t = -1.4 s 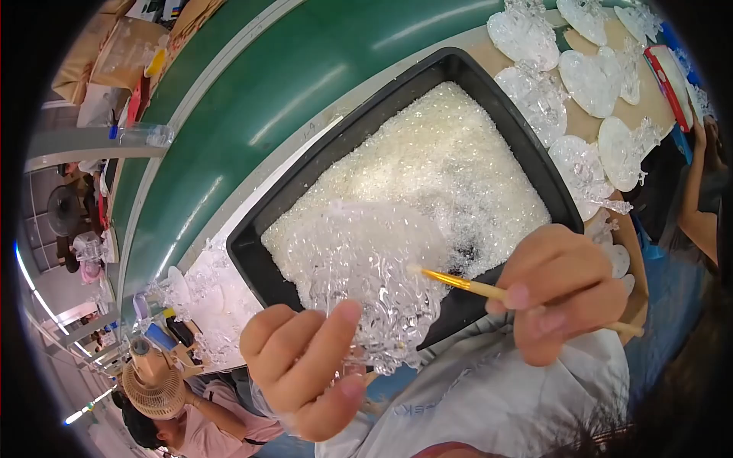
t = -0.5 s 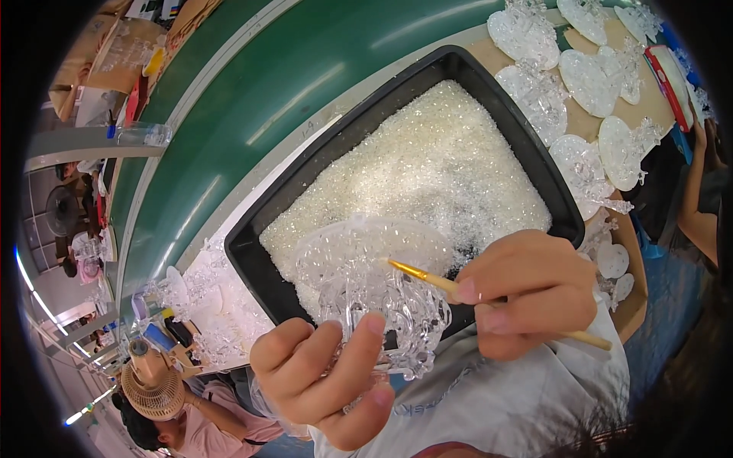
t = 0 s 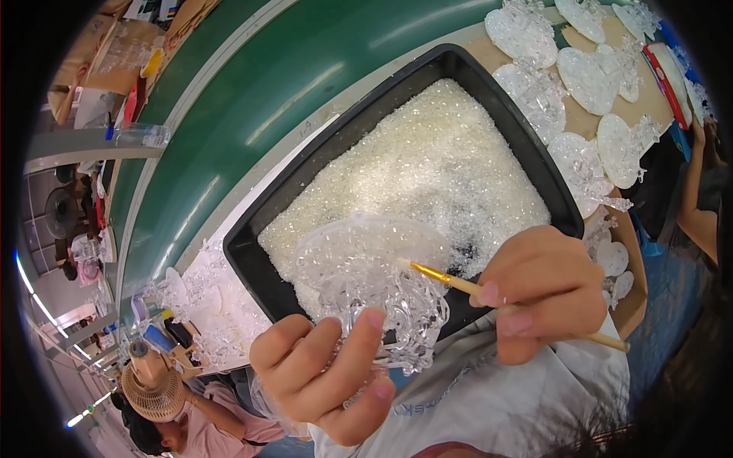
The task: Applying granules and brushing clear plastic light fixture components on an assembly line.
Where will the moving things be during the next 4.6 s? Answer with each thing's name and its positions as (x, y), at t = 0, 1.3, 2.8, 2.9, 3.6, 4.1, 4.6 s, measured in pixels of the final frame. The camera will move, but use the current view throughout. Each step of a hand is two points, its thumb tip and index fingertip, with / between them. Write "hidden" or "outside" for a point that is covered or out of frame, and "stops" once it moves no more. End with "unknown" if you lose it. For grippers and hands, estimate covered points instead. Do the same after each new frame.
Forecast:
thin wooden paintbrush with gold ferrule: (513, 303) (505, 291) (460, 335) (458, 333) (454, 330) (459, 326) (468, 322)
clear plastic figurine ornament on round base: (369, 289) (350, 279) (338, 264) (336, 264) (339, 271) stops
left hand: (380, 356)/(383, 380) (301, 313)/(245, 278) (284, 297)/(230, 263) (282, 297)/(229, 263) (288, 305)/(232, 285) (291, 300)/(245, 286) (296, 297)/(247, 281)
right hand: (479, 352)/(510, 319) (477, 298)/(488, 289) (445, 341)/(457, 339) (444, 342)/(456, 341) (438, 334)/(445, 332) (437, 326)/(442, 329) (453, 344)/(463, 331)

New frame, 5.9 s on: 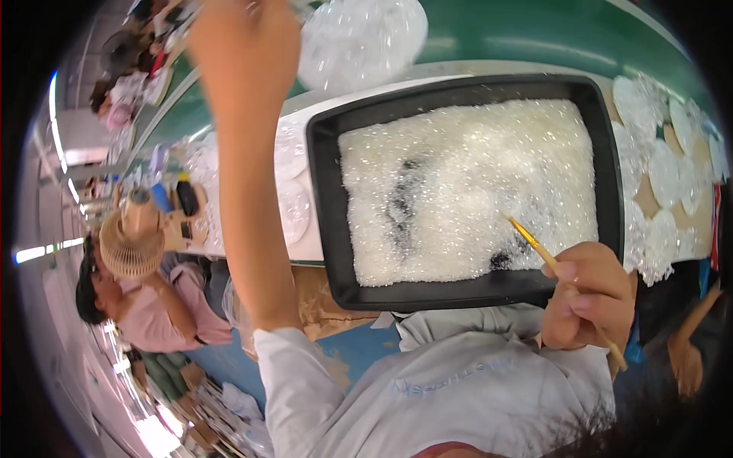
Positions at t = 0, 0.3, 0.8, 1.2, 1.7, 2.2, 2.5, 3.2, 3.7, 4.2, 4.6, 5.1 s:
thin wooden paintbrush with gold ferrule: (567, 283) (553, 293) (553, 270) (583, 297) (546, 277) (536, 282) (532, 286) (541, 287) (582, 298) (560, 285) (548, 283) (552, 291)
clear plastic figurine ornament on round base: (355, 41) (313, 53) (339, 32) stops
clear plastic figurine ornament on round base: (289, 149) (289, 149) (279, 148) (283, 79) (456, 200) (442, 206) (443, 207) (446, 216) (439, 225) (441, 252) (439, 260) (442, 260)
left hand: outside (295, 22)/(281, 18) (251, 143)/(248, 162) (203, 107)/(198, 107) (429, 161)/(411, 157) (419, 188)/(387, 201) (416, 200)/(391, 176) (422, 201)/(401, 181) (434, 277)/(423, 265) (456, 343)/(455, 321) (457, 347)/(457, 328) (454, 350)/(455, 330)
right hand: (552, 320)/(576, 297) (538, 311)/(552, 293) (545, 262)/(543, 266) (569, 280)/(584, 278) (526, 269)/(536, 268) (514, 278)/(516, 273) (515, 280)/(516, 278) (516, 270)/(522, 272) (550, 310)/(576, 310) (535, 280)/(548, 279) (527, 284)/(536, 281) (529, 288)/(538, 286)

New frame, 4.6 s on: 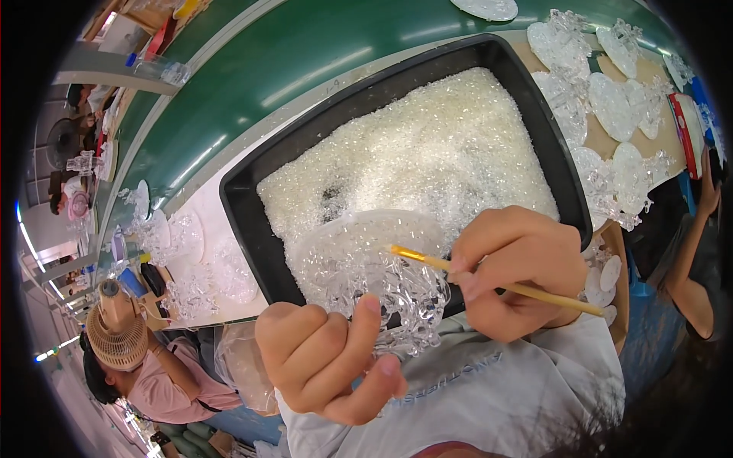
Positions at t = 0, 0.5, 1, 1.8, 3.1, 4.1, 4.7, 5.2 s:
thin wooden paintbrush with gold ferrule: (493, 279) (500, 286) (535, 279) (478, 300) (507, 279) (500, 304) (490, 308) (483, 322)
clear plastic figurine ornament on round base: (371, 284) (370, 284) (364, 261) (357, 245) (356, 256) (352, 261) (358, 250) (354, 250)
left hand: (406, 371)/(390, 357) (402, 374)/(387, 359) (373, 327)/(346, 299) (278, 264)/(262, 237) (299, 312)/(272, 280) (214, 300)/(209, 257) (219, 288)/(218, 243) (239, 283)/(235, 242)
right hand: (471, 285)/(473, 283) (474, 289)/(478, 287) (498, 285)/(509, 280) (447, 296)/(455, 290) (489, 287)/(510, 274) (488, 303)/(509, 304) (464, 312)/(483, 313) (456, 331)/(473, 324)

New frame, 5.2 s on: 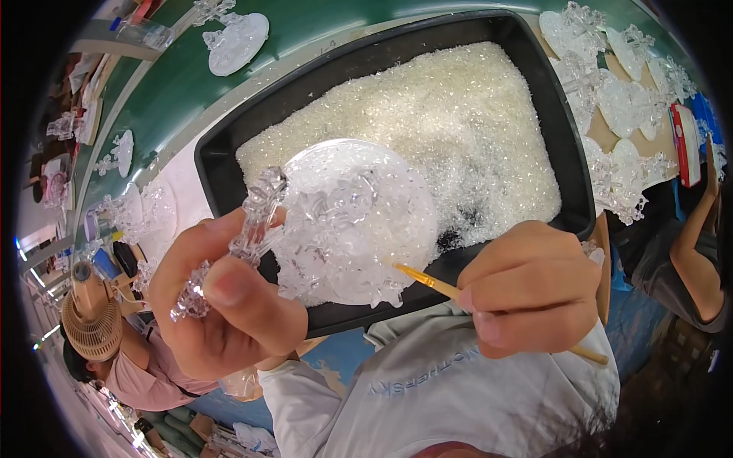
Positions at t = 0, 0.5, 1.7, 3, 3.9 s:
thin wooden paintbrush with gold ferrule: (497, 310) (497, 317) (398, 317) outside outside
clear plastic figurine ornament on round base: (346, 224) (343, 206) (384, 168) (293, 1) outside
clear plastic figurine ornament on round base: (235, 41) (235, 41) hidden outside (467, 10)
clear plastic figurine ornament on round base: (121, 153) (121, 153) (121, 153) (121, 153) (177, 111)
left hand: (210, 265)/(208, 210) (226, 164)/(226, 143) (231, 148)/(240, 154) outside (169, 87)/(157, 101)
right hand: (466, 319)/(488, 312) (481, 324)/(508, 339) (380, 312)/(367, 319) outside outside

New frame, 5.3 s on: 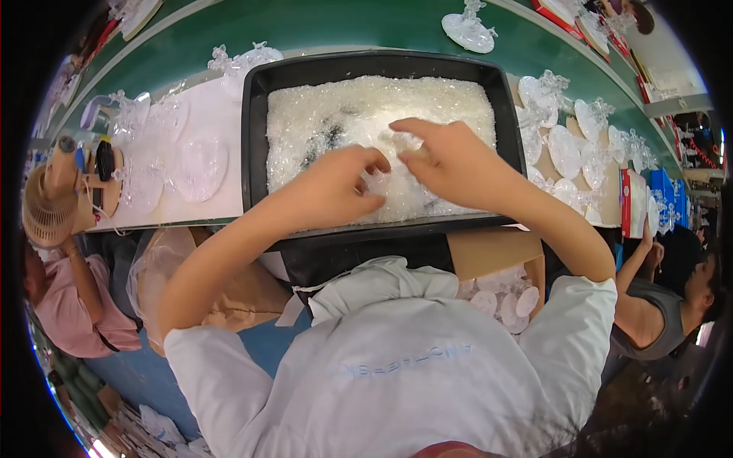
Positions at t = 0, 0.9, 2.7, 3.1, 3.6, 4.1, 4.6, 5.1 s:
thin wooden paintbrush with gold ferrule: hidden (442, 193) (224, 16) outside (490, 142) (462, 167) (444, 179) (495, 151)
clear plastic figurine ornament on round base: (399, 174) (370, 146) (231, 60) (224, 74) (217, 90) stops
clear plastic figurine ornament on round base: (250, 65) (250, 65) (101, 70) (202, 134) (444, 157) (423, 154) (400, 170) (411, 140)
left hand: (373, 206)/(375, 175) (330, 109)/(352, 103) unknown
right hand: (407, 165)/(394, 130) (429, 165)/(419, 142) (221, 30)/(234, 34) (226, 14)/(226, 15) (450, 172)/(470, 132) (438, 188)/(468, 160) (422, 192)/(431, 159) (454, 141)/(451, 115)

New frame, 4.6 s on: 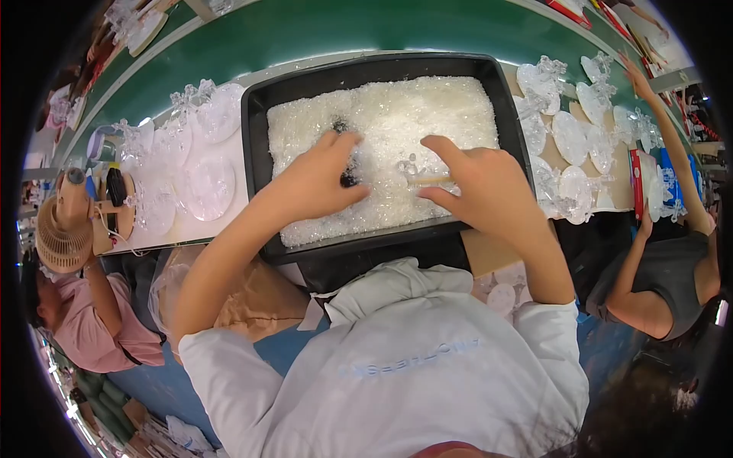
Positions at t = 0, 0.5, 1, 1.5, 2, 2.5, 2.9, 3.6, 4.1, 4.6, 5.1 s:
thin wooden paintbrush with gold ferrule: (447, 179) (496, 146) (463, 180) (464, 176) (483, 162) (467, 99) (511, 166) (437, 191) (432, 193) (455, 197) (450, 187)
clear plastic figurine ornament on round base: (403, 172) (412, 140) (389, 135) (369, 129) (387, 127) (424, 131) (387, 130) (389, 129) (396, 126) (383, 99) (381, 108)
left hand: (368, 191)/(364, 149) (319, 139)/(325, 115) (312, 114)/(325, 98) (282, 118)/(302, 83) (244, 150)/(331, 116) (426, 143)/(446, 91) (395, 87)/(372, 66) (397, 59)/(365, 69) (385, 73)/(362, 68) (387, 141)/(349, 105) (379, 150)/(371, 120)
right hand: (426, 194)/(432, 158) (452, 139)/(449, 112) (438, 155)/(429, 125) (439, 152)/(415, 127) (454, 149)/(436, 114) (450, 110)/(478, 26) (558, 158)/(498, 116) (419, 187)/(425, 175) (409, 191)/(415, 178) (431, 194)/(440, 181) (424, 189)/(433, 172)

